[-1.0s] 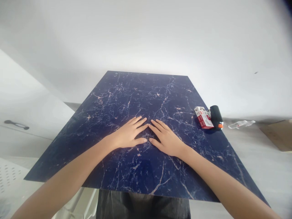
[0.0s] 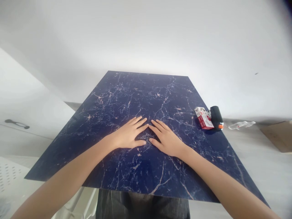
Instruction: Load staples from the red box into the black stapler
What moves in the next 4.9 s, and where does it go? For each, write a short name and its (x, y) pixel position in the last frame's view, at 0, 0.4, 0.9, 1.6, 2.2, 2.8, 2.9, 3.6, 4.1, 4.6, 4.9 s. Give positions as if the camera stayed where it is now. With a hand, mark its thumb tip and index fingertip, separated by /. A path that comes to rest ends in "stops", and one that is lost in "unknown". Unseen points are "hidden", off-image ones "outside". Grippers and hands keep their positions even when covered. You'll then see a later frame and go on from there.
black stapler with orange end: (217, 117) (217, 117) (217, 117) (216, 116) (162, 110) (104, 114) (104, 111) stops
red and white staple box: (206, 121) (206, 121) (206, 121) (206, 120) (155, 116) (130, 118) (126, 118) (91, 120) hidden hidden hidden
red and white staple box: (207, 127) (207, 127) (207, 127) (206, 127) (155, 122) (131, 123) (126, 123) (92, 124) hidden hidden hidden
small white box with printed picture: (200, 111) (200, 111) (200, 111) (200, 111) (151, 107) (128, 106) (124, 106) (98, 105) (101, 104) stops
left hand: (147, 143)/(150, 125) (146, 143)/(150, 125) (145, 136)/(149, 125) (143, 127)/(134, 133) (133, 113)/(124, 122) (99, 97)/(103, 99) (101, 100)/(104, 96) (104, 121)/(105, 103) (97, 118)/(103, 111) (98, 118)/(102, 113) (101, 120)/(101, 114)
right hand: (150, 139)/(148, 126) (151, 139)/(148, 126) (151, 139)/(148, 126) (208, 113)/(213, 117) (158, 109)/(161, 110) (106, 104)/(107, 108) (109, 103)/(110, 103) (112, 103)/(107, 103) (122, 106)/(117, 107) (121, 102)/(118, 103) (124, 103)/(123, 103)

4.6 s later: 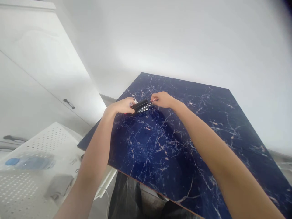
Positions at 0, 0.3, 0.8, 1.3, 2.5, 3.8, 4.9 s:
red and white staple box: hidden hidden hidden (126, 107) (143, 113) (147, 113) (147, 113)
silver strip of staples: hidden (156, 107) (150, 108) (149, 109) hidden (154, 108) (154, 108)
left hand: (133, 113)/(136, 108) (136, 114)/(135, 110) (135, 113)/(136, 110) (127, 109)/(128, 102) (135, 99)/(136, 98) (181, 153)/(187, 132) (178, 152)/(182, 137)
right hand: (154, 102)/(151, 102) (156, 104)/(155, 104) (151, 108)/(148, 102) (150, 111)/(148, 104) (149, 116)/(148, 115) (175, 158)/(182, 127) unknown

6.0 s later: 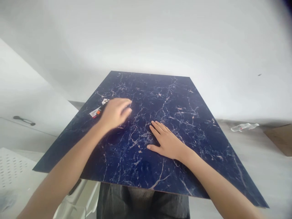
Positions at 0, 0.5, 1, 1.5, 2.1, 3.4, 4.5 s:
black stapler with orange end: (102, 110) (112, 108) (127, 120) (136, 133) (139, 134) (135, 129) (136, 129)
red and white staple box: (116, 114) (117, 115) (130, 130) (138, 144) stops
red and white staple box: (94, 113) (106, 118) (117, 123) (129, 128) (129, 129) (132, 122) (132, 122)
small white box with printed picture: (105, 102) (114, 107) (125, 113) (139, 121) (142, 122) stops
silver strip of staples: (122, 108) (123, 108) (140, 119) hidden hidden (163, 123) (152, 130)
left hand: (129, 110)/(131, 104) (112, 100)/(115, 99) (129, 113)/(135, 111) (135, 117)/(142, 113) (134, 138)/(139, 130) (129, 133)/(130, 130) (130, 134)/(130, 129)
right hand: (148, 148)/(149, 126) (147, 147)/(148, 126) (150, 140)/(149, 125) (152, 139)/(144, 126) (155, 132)/(148, 129) (164, 126)/(163, 124) (156, 132)/(153, 132)

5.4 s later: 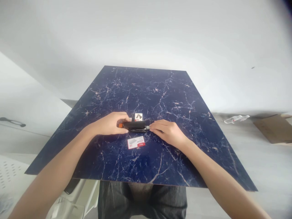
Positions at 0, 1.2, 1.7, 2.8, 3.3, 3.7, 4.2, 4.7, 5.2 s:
black stapler with orange end: (133, 126) (133, 126) (134, 123) (151, 121) stops
red and white staple box: (136, 143) (136, 143) (136, 143) (142, 131) (141, 138) stops
red and white staple box: (129, 119) (129, 119) (129, 119) (129, 119) (125, 120) (127, 125) (141, 131) stops
left hand: (128, 131)/(127, 127) (123, 132)/(128, 126) (127, 130)/(126, 127) (142, 140)/(145, 127) (127, 123)/(131, 114) (128, 132)/(134, 120) (143, 140)/(146, 126) (142, 140)/(147, 122) (141, 135)/(143, 126)
right hand: (153, 129)/(149, 131) (149, 141)/(148, 137) (147, 148)/(148, 150) (150, 132)/(152, 117) (149, 135)/(150, 117) stops

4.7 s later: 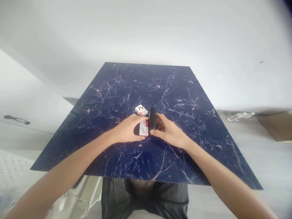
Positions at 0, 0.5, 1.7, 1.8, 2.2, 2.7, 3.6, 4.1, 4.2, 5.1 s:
black stapler with orange end: (153, 119) (153, 120) (152, 119) (153, 119) (153, 119) (153, 119) (196, 103) (217, 105) (217, 105) (215, 107)
red and white staple box: (144, 134) (144, 134) (144, 134) (144, 134) (144, 136) (145, 135) (188, 115) (207, 116) (207, 117) (204, 117)
red and white staple box: (144, 127) (144, 127) (144, 127) (144, 127) (144, 127) (144, 127) (186, 109) (205, 110) stops
small white box with printed picture: (141, 111) (141, 111) (144, 115) (144, 114) (144, 114) (145, 114) (184, 99) (203, 100) (203, 100) (199, 102)
left hand: (144, 137)/(149, 120) (143, 133)/(145, 123) (134, 121)/(146, 115) (136, 124)/(145, 115) (140, 139)/(147, 114) (140, 139)/(147, 115) (184, 120)/(186, 101) (203, 120)/(206, 100) (203, 120)/(206, 100) (159, 115)/(157, 102)
right hand: (152, 132)/(151, 115) (151, 132)/(151, 115) (151, 132)/(151, 115) (151, 131)/(151, 115) (152, 131)/(152, 115) (152, 131)/(151, 119) (192, 107)/(193, 105) (211, 107)/(215, 104) (211, 107)/(215, 105) (171, 110)/(172, 97)

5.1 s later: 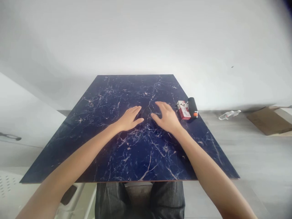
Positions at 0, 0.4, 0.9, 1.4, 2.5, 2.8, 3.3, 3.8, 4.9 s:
black stapler with orange end: (193, 108) (193, 108) (193, 108) (193, 108) (193, 108) (193, 108) (193, 108) (190, 107) (94, 113)
small white box with printed picture: (182, 105) (182, 105) (182, 105) (182, 105) (182, 105) (182, 105) (182, 105) (178, 104) (87, 109)
left hand: (145, 119)/(143, 108) (139, 135)/(140, 117) stops
right hand: (154, 113)/(154, 102) (137, 138)/(136, 116) (137, 138)/(138, 119) (137, 138)/(137, 119) (136, 137)/(137, 119) (137, 137)/(137, 119) (146, 123)/(146, 113) (184, 107)/(188, 110) (102, 112)/(100, 106)

